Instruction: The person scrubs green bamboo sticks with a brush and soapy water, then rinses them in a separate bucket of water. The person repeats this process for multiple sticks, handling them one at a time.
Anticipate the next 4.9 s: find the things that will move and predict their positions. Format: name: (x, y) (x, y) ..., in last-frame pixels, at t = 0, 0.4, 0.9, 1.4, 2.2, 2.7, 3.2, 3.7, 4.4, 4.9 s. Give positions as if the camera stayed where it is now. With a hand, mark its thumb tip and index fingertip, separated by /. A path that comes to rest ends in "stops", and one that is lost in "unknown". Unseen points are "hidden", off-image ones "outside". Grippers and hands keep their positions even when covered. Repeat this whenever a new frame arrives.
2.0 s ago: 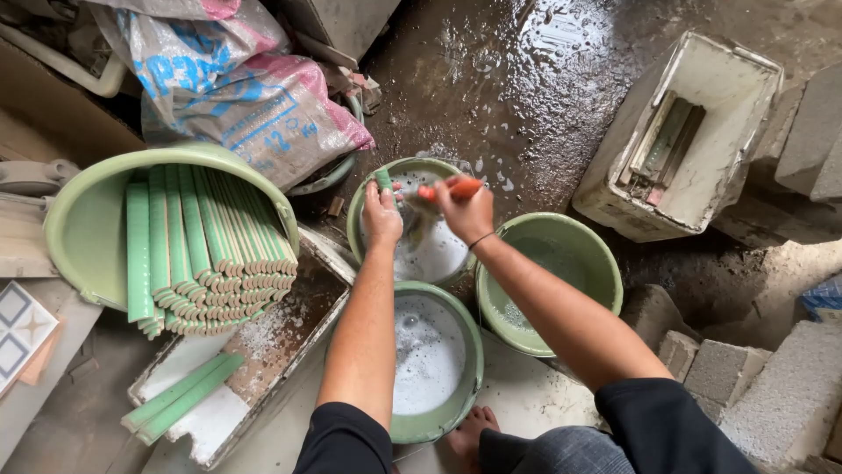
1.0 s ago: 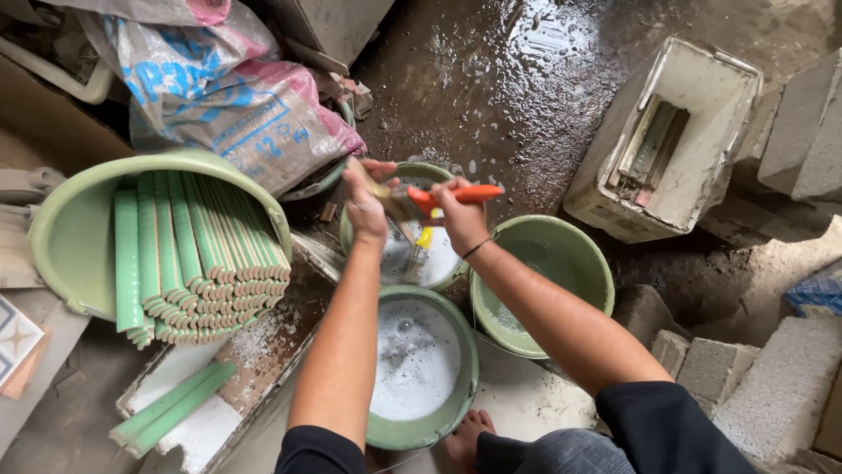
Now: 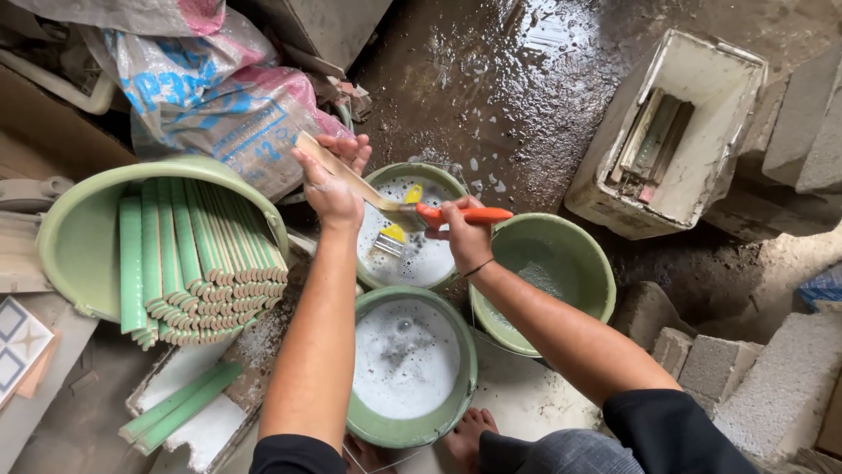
green stick with tan underside: (349, 176) (353, 186) (344, 174) (351, 177) (368, 254) (368, 343) (363, 332) (386, 331) (397, 323) (397, 330)
orange-handled paintbrush: (445, 216) (440, 221) (470, 203) (482, 209) (428, 220) (450, 225) stops
dark gray scrubbing pad: hidden hidden hidden hidden hidden (404, 332) (434, 347) (393, 324) (415, 337) (418, 325)
left hand: (291, 153)/(332, 139) (292, 162)/(333, 148) (264, 159)/(294, 146) (280, 150)/(315, 137) (325, 216)/(344, 193) (353, 321)/(354, 306) (338, 309)/(354, 293) (379, 317)/(372, 296) (409, 329)/(400, 295) (405, 335)/(395, 296)
right hand: (444, 201)/(447, 212) (438, 206)/(439, 215) (482, 185)/(482, 200) (489, 194)/(490, 207) (423, 215)/(426, 172) (408, 355)/(412, 352) (426, 340)/(437, 327) (395, 318)/(396, 311) (402, 310)/(400, 305) (402, 314)/(404, 302)

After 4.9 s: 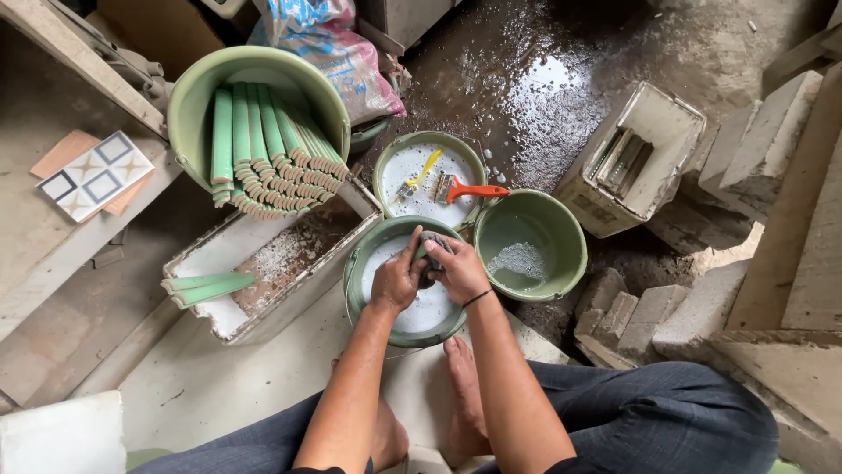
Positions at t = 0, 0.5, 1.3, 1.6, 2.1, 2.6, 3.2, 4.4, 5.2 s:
green stick with tan underside: (417, 255) (419, 256) (432, 250) (430, 247) (415, 270) (420, 274) (403, 297) (411, 247) (371, 205)
dark gray scrubbing pad: (433, 257) (434, 260) (451, 238) (443, 240) (415, 254) (431, 256) (417, 258) (395, 262) (411, 262)
left hand: (424, 260)/(420, 228) (425, 262)/(419, 228) (432, 260)/(426, 228) (421, 254)/(426, 262) (412, 280)/(408, 290) (409, 299)/(404, 307) (397, 324)/(390, 331) (400, 269)/(395, 291) (341, 167)/(349, 194)
right hand: (423, 243)/(423, 238) (425, 238)/(426, 245) (446, 221)/(447, 222) (445, 218)/(450, 221) (425, 230)/(414, 233) (442, 230)/(425, 243) (431, 234)/(409, 250) (405, 239)/(395, 253) (412, 239)/(403, 248)

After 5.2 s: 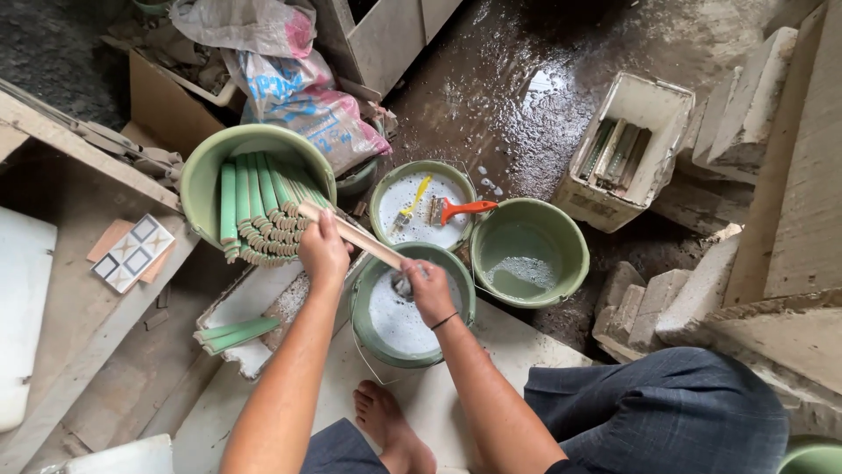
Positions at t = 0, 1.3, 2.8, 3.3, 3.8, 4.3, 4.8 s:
green stick with tan underside: (359, 238) (380, 287) (406, 291) (406, 312) (403, 311) (401, 296) (408, 307)
dark gray scrubbing pad: (404, 284) (420, 279) (402, 291) (418, 280) (417, 278) (397, 292) (416, 276)
left hand: (326, 211)/(339, 232) (399, 269)/(392, 285) (399, 305)/(396, 309) (399, 322)/(396, 325) (399, 317)/(393, 325) (394, 310)/(392, 316) (412, 317)/(408, 326)
right hand: (401, 263)/(396, 273) (427, 244)/(406, 258) (409, 268)/(398, 282) (434, 256)/(421, 268) (429, 258)/(413, 268) (407, 268)/(394, 281) (425, 253)/(413, 265)

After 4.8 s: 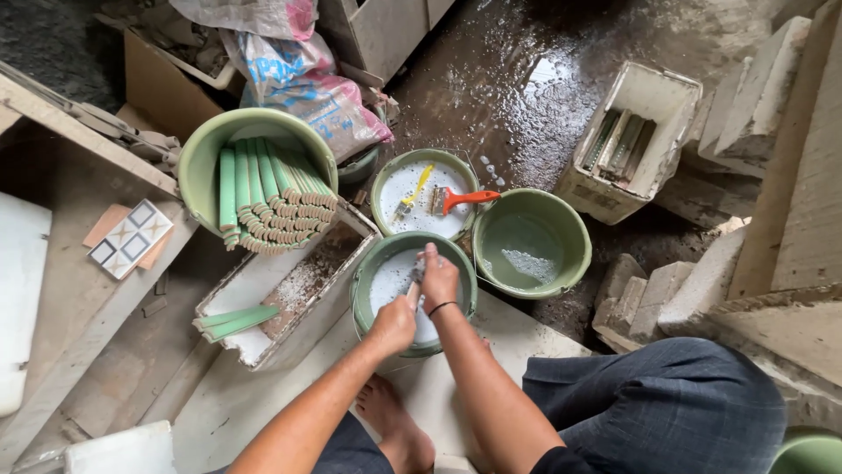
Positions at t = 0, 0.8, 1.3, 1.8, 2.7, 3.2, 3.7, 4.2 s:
green stick with tan underside: (412, 298) (367, 236) (360, 224) (355, 229) (361, 242) (363, 233) (364, 228) (356, 233)
dark gray scrubbing pad: (420, 267) (394, 284) (398, 277) (401, 263) (408, 276) (400, 270) (396, 285) (397, 271)
left hand: (416, 308)/(411, 317) (339, 192)/(362, 202) (335, 188)/(359, 198) (323, 209)/(339, 206) (322, 215)/(365, 215) (332, 214)/(377, 223) (337, 208)/(371, 193) (313, 224)/(337, 197)
right hand: (430, 244)/(417, 256) (377, 269)/(385, 285) (381, 259)/(387, 270) (388, 256)/(392, 231) (404, 256)/(404, 260) (396, 254)/(400, 251) (385, 279)/(395, 269) (401, 267)/(406, 240)

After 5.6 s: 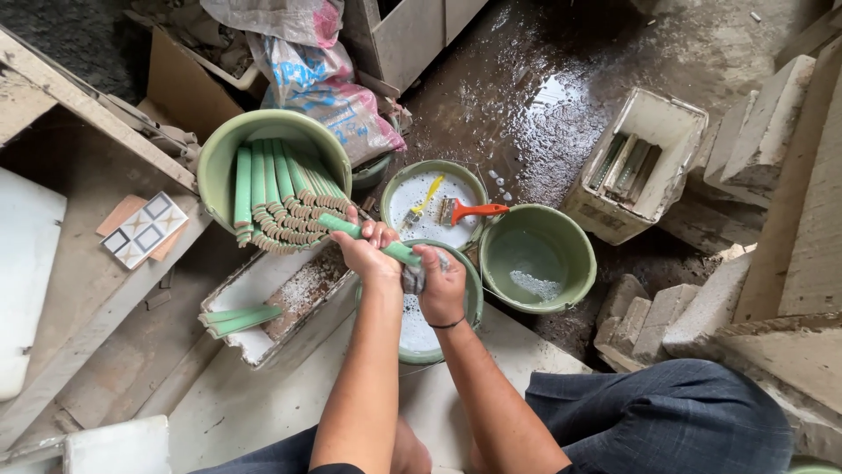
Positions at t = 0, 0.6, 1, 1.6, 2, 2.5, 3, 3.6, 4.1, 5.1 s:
green stick with tan underside: (375, 241) (377, 238) (405, 262) (521, 233) (518, 240) (517, 265) (517, 251) (524, 242) (537, 236) (517, 261)
dark gray scrubbing pad: (414, 276) (422, 269) (414, 299) hidden hidden hidden hidden hidden hidden hidden
left hand: (332, 231)/(354, 204) (344, 222)/(382, 201) (405, 279)/(412, 243) (527, 236)/(525, 233) (515, 256)/(520, 252) (519, 259)/(517, 249) (521, 244)/(525, 238) (523, 231)/(532, 220) (511, 245)/(512, 235) (520, 260)/(529, 260)
right hand: (426, 247)/(416, 243) (429, 243)/(420, 242) (428, 259)/(426, 260) (534, 231)/(531, 236) (529, 227)/(523, 237) (541, 264)/(542, 264) (540, 250)/(538, 247) (533, 253)/(531, 242) (587, 228)/(586, 223) (531, 229)/(524, 235)

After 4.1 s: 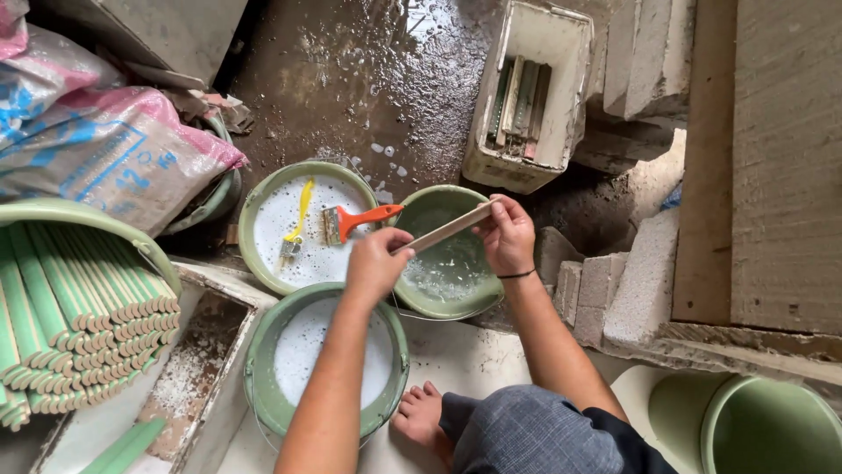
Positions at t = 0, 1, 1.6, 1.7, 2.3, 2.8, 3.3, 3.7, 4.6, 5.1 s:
green stick with tan underside: (443, 232) (431, 255) (424, 246) (428, 248) (427, 245) (433, 240) (426, 249) (425, 242) (470, 221) (437, 264)
left hand: (416, 256)/(415, 242) (433, 254)/(443, 249) (427, 254)/(424, 244) (433, 258)/(428, 239) (419, 256)/(434, 243) (430, 245)/(440, 238) (425, 257)/(435, 237) (430, 250)/(428, 235) (489, 224)/(499, 208) (440, 272)/(443, 262)
right hand: (495, 203)/(492, 197) (433, 228)/(428, 234) (446, 213)/(440, 228) (438, 221)/(429, 234) (443, 219)/(438, 231) (447, 217)/(447, 219) (421, 224)/(414, 229) (443, 231)/(442, 233) (505, 218)/(495, 204) (458, 252)/(451, 245)

